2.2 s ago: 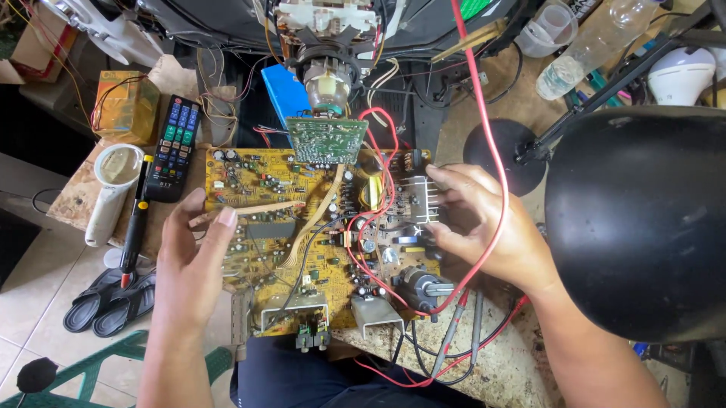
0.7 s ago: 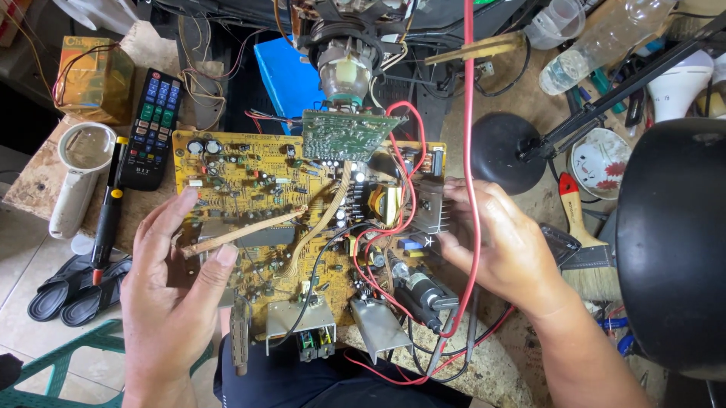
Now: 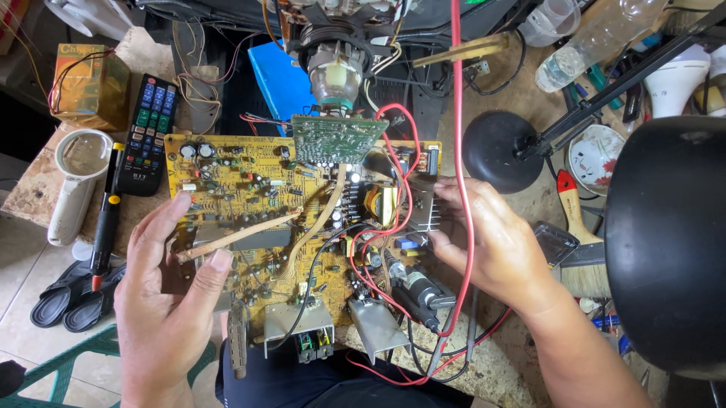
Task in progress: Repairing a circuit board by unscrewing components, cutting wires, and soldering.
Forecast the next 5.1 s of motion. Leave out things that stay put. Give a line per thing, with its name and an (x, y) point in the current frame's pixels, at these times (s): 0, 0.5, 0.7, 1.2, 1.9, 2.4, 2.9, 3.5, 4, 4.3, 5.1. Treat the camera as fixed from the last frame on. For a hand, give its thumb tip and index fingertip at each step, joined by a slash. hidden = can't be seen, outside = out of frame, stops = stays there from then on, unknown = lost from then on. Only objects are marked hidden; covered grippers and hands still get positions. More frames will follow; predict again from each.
large circuit board, yellow top and green underside: (309, 236) (309, 236) (310, 237) (311, 238) (313, 240) (319, 245) (316, 246) (318, 245) (318, 247) stops
left hand: (222, 255)/(183, 201) (221, 255)/(178, 198) (223, 256)/(179, 198) (222, 258)/(179, 200) (219, 250)/(178, 194) (219, 237)/(177, 189) (220, 234)/(178, 189) (222, 235)/(180, 190) (222, 237)/(180, 191) (222, 234)/(181, 190) (223, 251)/(171, 197)
right hand: (432, 236)/(439, 192) (435, 231)/(441, 186) (435, 232)/(439, 186) (437, 229)/(435, 185) (434, 230)/(427, 182) (437, 227)/(425, 181) (436, 223)/(425, 179) (434, 226)/(421, 179) (436, 226)/(422, 179) (437, 222)/(422, 178) (456, 215)/(458, 160)

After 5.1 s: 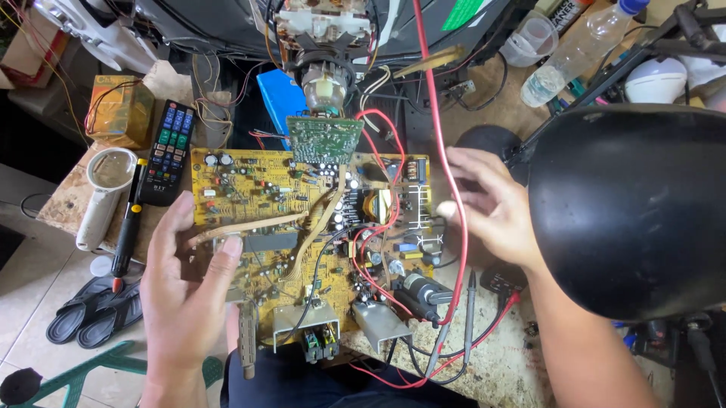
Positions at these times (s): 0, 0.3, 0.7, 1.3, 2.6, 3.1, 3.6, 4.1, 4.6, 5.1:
left hand: (231, 243)/(189, 197) (230, 248)/(182, 197) (230, 250)/(183, 199) (229, 252)/(182, 202) (231, 249)/(180, 193) (195, 263)/(182, 217) (187, 250)/(199, 230) (186, 224)/(183, 214) (175, 229)/(167, 198) (191, 224)/(190, 233)
right hand: (442, 213)/(443, 164) (424, 210)/(422, 181) (418, 211)/(423, 193) (427, 206)/(418, 180) (442, 215)/(436, 194) (448, 235)/(440, 213) (452, 233)/(441, 222) (444, 234)/(438, 226) (460, 236)/(467, 229) (448, 230)/(442, 221)

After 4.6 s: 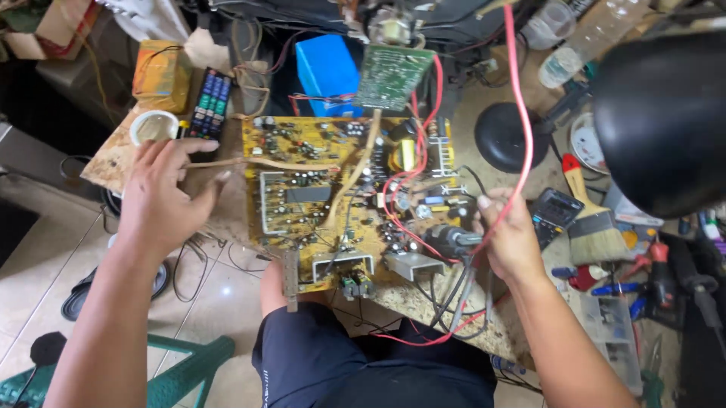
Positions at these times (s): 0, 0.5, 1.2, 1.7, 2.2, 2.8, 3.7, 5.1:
large circuit board, yellow top and green underside: (352, 202) (346, 197) (355, 202) (357, 303) (383, 277) (372, 288) (370, 186) (361, 192)
left hand: (220, 180)/(216, 147) (234, 177)/(233, 185) (243, 177)/(240, 177) (198, 253)/(199, 254) (204, 256)/(221, 261) (219, 291)/(225, 300) (266, 231)/(264, 231) (249, 253)/(247, 248)
right hand: (482, 198)/(489, 192) (470, 193)/(466, 183) (468, 192)/(466, 185) (487, 286)/(485, 278) (493, 264)/(484, 253) (486, 324)/(476, 310) (471, 198)/(467, 211) (472, 211)/(463, 192)

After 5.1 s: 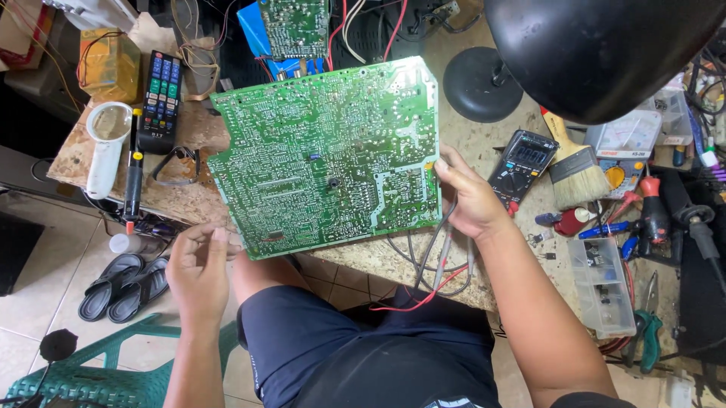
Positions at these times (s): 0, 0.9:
large circuit board, yellow top and green underside: (329, 159) (351, 159)
left hand: (220, 231)/(218, 227) (212, 213)/(187, 163)
right hand: (443, 164)/(434, 146) (461, 201)/(468, 179)

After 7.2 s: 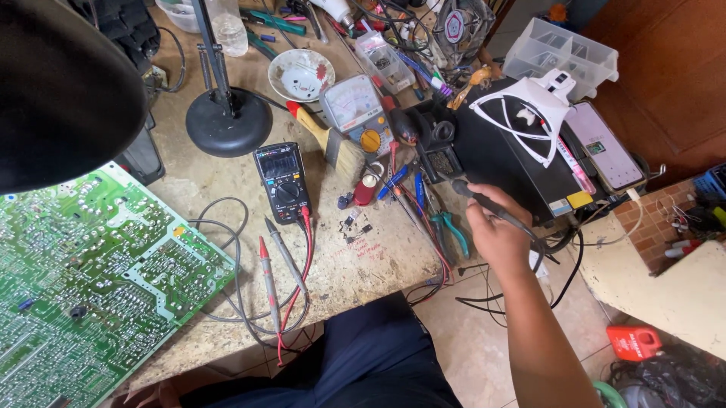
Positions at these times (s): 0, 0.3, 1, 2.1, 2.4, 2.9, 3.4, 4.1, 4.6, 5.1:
grey and black soldering iron: (485, 203) (485, 185) (498, 187) (422, 234) (327, 215) (283, 214) (271, 234) (265, 239) stops
thin solder wire: hidden hidden hidden hidden outside hidden hidden (116, 299) (143, 291) (142, 291)
right hand: (467, 203)/(465, 190) (473, 185)/(472, 176) (501, 185)/(492, 184) (439, 258)/(446, 226) (349, 221)/(346, 204) (293, 214)/(289, 202) (281, 234)/(281, 221) (271, 235)/(271, 227) (268, 234)/(268, 225) (266, 233)/(267, 224)

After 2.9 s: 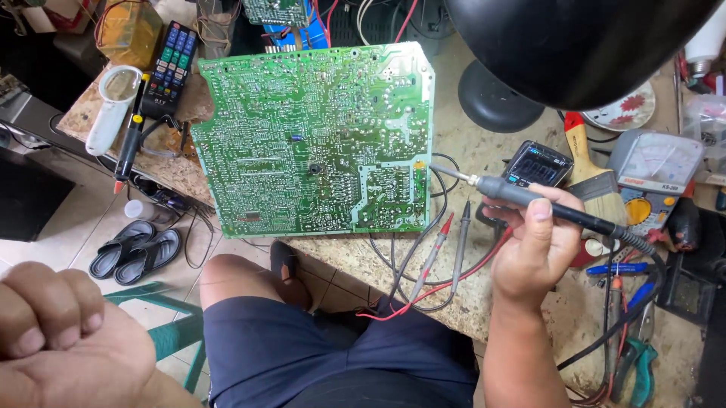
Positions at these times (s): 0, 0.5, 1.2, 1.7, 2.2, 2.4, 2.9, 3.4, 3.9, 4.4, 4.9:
grey and black soldering iron: (524, 197) (501, 209) (487, 208) (482, 205) stops
thin solder wire: hidden hidden (360, 180) (372, 184) stops
left hand: outside/(38, 345) (107, 209)/(122, 192) (341, 202)/(345, 177) (357, 191)/(361, 185) (354, 187)/(358, 182) (355, 186)/(358, 182) (357, 187)/(359, 183) (355, 186)/(358, 182) (359, 188)/(361, 184) stops
right hand: (541, 206)/(535, 190) (519, 216)/(517, 203) (500, 210)/(498, 201) (497, 207)/(493, 197) stops

